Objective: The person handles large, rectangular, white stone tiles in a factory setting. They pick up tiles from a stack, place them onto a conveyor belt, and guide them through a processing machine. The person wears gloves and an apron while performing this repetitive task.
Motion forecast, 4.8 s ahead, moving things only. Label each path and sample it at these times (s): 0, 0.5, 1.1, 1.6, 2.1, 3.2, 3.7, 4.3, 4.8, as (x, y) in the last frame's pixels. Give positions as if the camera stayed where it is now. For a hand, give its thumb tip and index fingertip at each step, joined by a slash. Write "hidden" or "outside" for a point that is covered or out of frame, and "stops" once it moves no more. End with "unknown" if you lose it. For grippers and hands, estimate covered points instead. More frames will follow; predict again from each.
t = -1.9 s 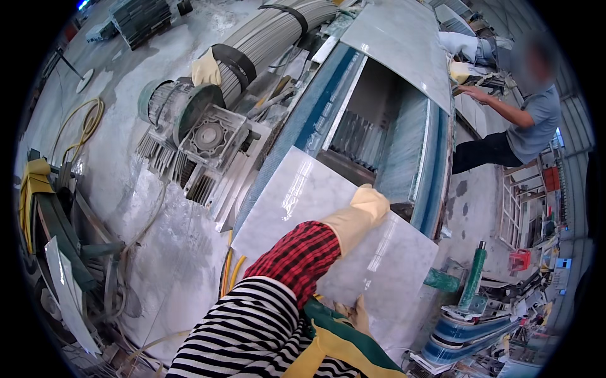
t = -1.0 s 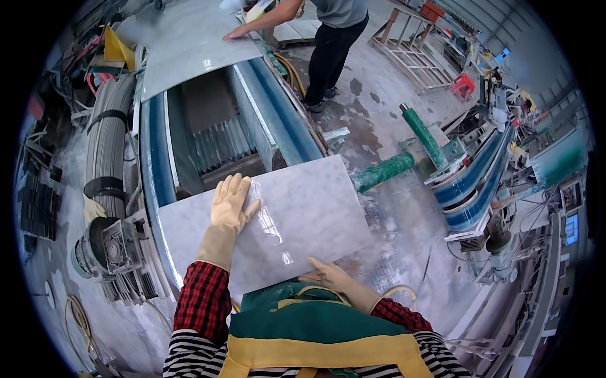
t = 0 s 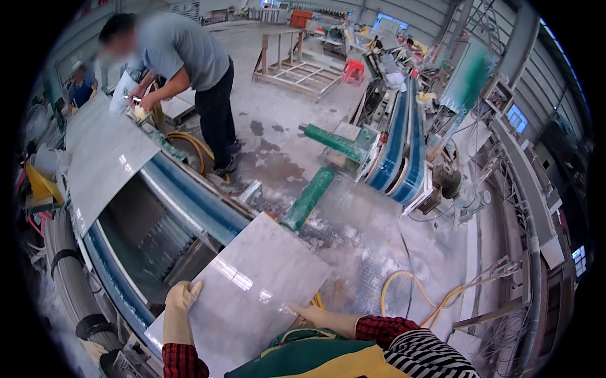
white marble tile: (244, 293) (247, 299) (245, 342) (250, 370) (246, 365) (245, 348) (248, 348) (262, 360) (260, 352)
left hand: (202, 284)/(192, 287) (186, 298)/(178, 307) outside outside outside outside outside (209, 359)/(216, 367) (210, 349)/(215, 357)
right hand: (288, 309)/(290, 312) (291, 313)/(287, 317) (317, 347)/(299, 344) (321, 370)/(294, 363) (315, 370)/(297, 365) (302, 358)/(297, 351) (304, 358)/(300, 349) (307, 326)/(319, 328) (316, 319)/(323, 315)

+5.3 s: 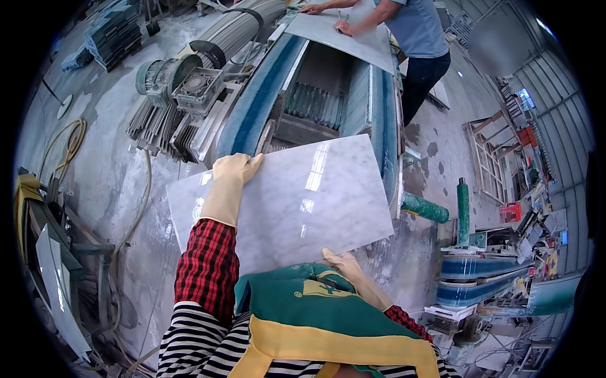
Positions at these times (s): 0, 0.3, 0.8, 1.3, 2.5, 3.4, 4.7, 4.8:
white marble tile: (282, 208) (290, 205) (334, 204) (425, 201) (447, 148) (469, 125) (476, 103) (474, 102)
left hand: (261, 157)/(247, 167) (260, 158)/(245, 166) (301, 164)/(273, 160) (405, 172)/(384, 171) (454, 141)/(450, 143) (469, 120)/(466, 120) (467, 92)/(462, 97) (465, 92)/(461, 97)
right hand: (323, 251)/(326, 265) (323, 249)/(322, 263) (353, 246)/(342, 250) (430, 242)/(417, 244) (450, 179)/(441, 179) (474, 143)/(466, 141) (484, 114)/(482, 118) (483, 112)/(481, 117)

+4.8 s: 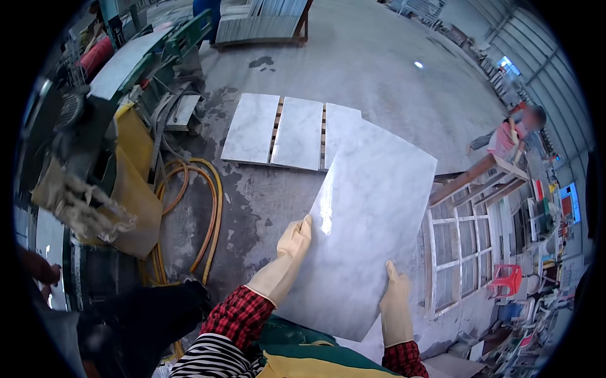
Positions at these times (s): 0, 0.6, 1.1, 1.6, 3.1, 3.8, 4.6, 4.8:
white marble tile: (362, 230) (351, 170) (372, 147) (366, 139) (341, 139) (341, 139) hidden hidden
left hand: (309, 217)/(305, 227) (314, 178)/(309, 190) (341, 159)/(336, 168) (339, 141)/(337, 147) (329, 213)/(327, 217) (392, 301)/(387, 301) (378, 370)/(375, 368) outside
right hand: (390, 264)/(389, 266) (384, 189)/(385, 195) (402, 154)/(402, 161) (388, 137)/(389, 147) (383, 166)/(382, 171) (357, 162)/(355, 166) (308, 340)/(312, 333) outside/(279, 368)

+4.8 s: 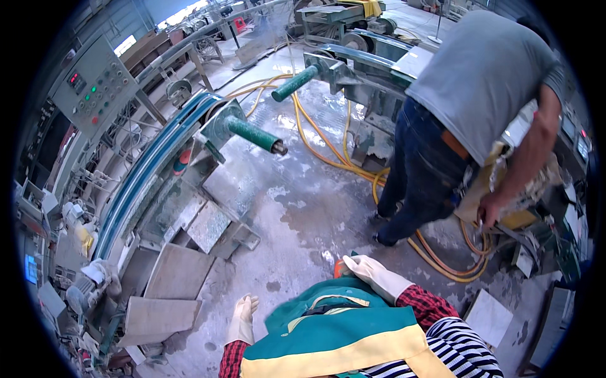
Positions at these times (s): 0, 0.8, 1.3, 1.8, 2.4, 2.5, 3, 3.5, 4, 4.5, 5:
left hand: (247, 294)/(248, 292) (225, 157)/(224, 159) (249, 107)/(249, 110) (265, 80)/(267, 84) (271, 84)/(272, 88) (274, 86)/(275, 90) (294, 65)/(295, 69) (308, 46)/(309, 49) (363, 34)/(368, 35) (372, 41)/(380, 41) (370, 41)/(378, 41)
right hand: (344, 258)/(342, 267) (347, 141)/(348, 153) (339, 110)/(338, 119) (324, 92)/(321, 102) (318, 67)/(319, 69) (318, 62)/(319, 63) (310, 43)/(311, 46) (332, 29)/(333, 33) (357, 43)/(360, 47) (403, 62)/(405, 72) (410, 69)/(412, 76)

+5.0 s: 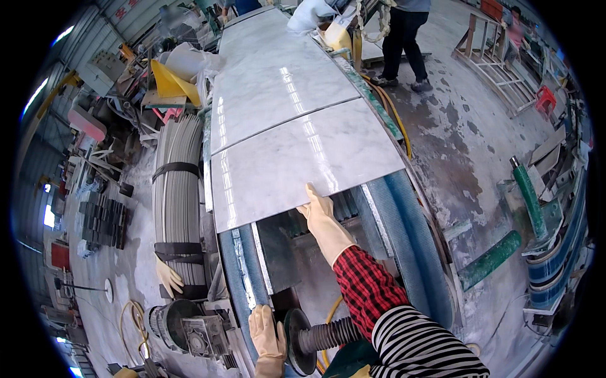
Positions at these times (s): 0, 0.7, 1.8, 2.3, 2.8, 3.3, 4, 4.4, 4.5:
white marble tile: (303, 163) (341, 260) (336, 257) (373, 267) (347, 269) (320, 293) (332, 253) (338, 249) (338, 247)
left hand: (281, 324)/(267, 307) (311, 331)/(301, 312) (257, 326)/(282, 291) (263, 328)/(286, 294) (272, 335)/(293, 305) (314, 339)/(320, 325) (308, 348)/(307, 344) stops
right hand: (307, 184)/(306, 186) (342, 288)/(337, 285) (414, 302)/(404, 285) (432, 247)/(437, 233) (437, 336)/(435, 316) (374, 312)/(366, 308) (421, 289)/(416, 298) (429, 288)/(421, 294) (429, 289)/(421, 293)

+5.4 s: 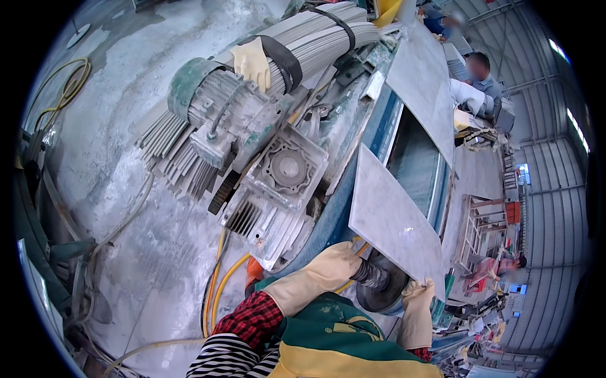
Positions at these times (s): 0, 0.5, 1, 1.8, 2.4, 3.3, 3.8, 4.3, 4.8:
white marble tile: (396, 219) (399, 220) (403, 216) (397, 224) (396, 232) (396, 230) (398, 225) (384, 236) (376, 248)
left hand: (354, 268)/(354, 265) (352, 270)/(355, 265) (351, 273)/(351, 270) (356, 149)/(361, 142) (372, 197)/(385, 192) (355, 299)/(369, 291) (356, 301)/(366, 295) (366, 319)/(376, 309) (389, 231)/(399, 211)
right hand: (430, 277)/(420, 284) (433, 276)/(424, 280) (441, 275)/(434, 279) (433, 283)/(426, 280) (438, 285)/(430, 285) (435, 287)/(426, 292) (442, 282)/(434, 287) (423, 285)/(413, 288) (372, 291)/(364, 288)

